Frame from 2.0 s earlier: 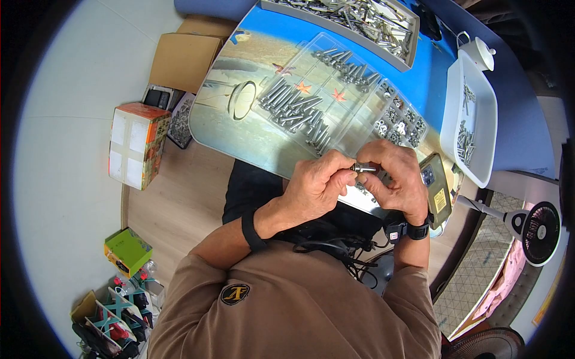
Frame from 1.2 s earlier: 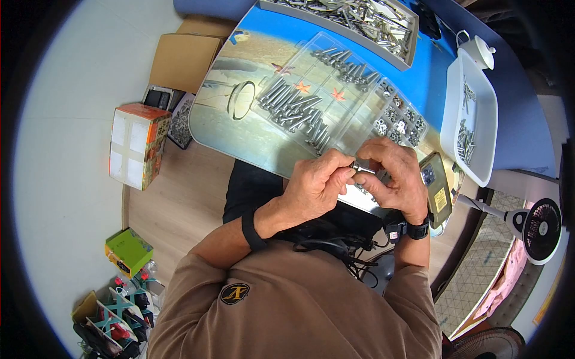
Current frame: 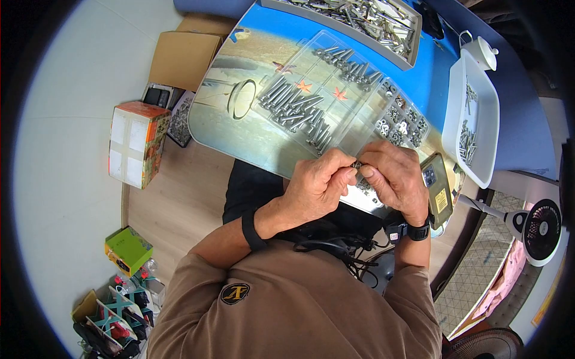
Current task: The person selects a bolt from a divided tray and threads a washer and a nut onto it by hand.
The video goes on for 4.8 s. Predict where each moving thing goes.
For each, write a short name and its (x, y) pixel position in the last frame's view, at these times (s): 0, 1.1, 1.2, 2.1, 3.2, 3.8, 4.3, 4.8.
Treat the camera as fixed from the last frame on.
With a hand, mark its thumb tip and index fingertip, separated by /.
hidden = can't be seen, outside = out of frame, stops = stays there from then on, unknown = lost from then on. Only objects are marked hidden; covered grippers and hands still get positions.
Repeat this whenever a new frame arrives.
right hand: (359, 173)/(364, 160) (361, 171)/(363, 160) (360, 172)/(364, 161) (359, 172)/(363, 154) (363, 160)/(363, 138) (364, 162)/(365, 136) stops

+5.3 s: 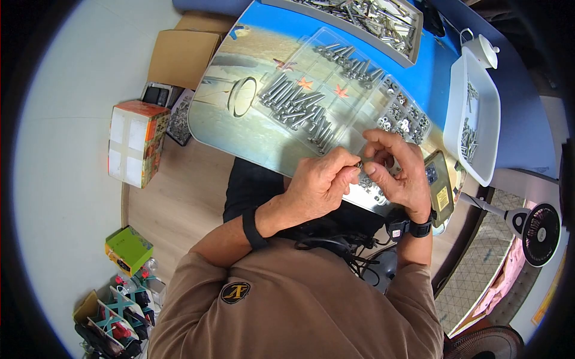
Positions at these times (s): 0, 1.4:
right hand: (366, 162)/(367, 136) (364, 170)/(367, 161)

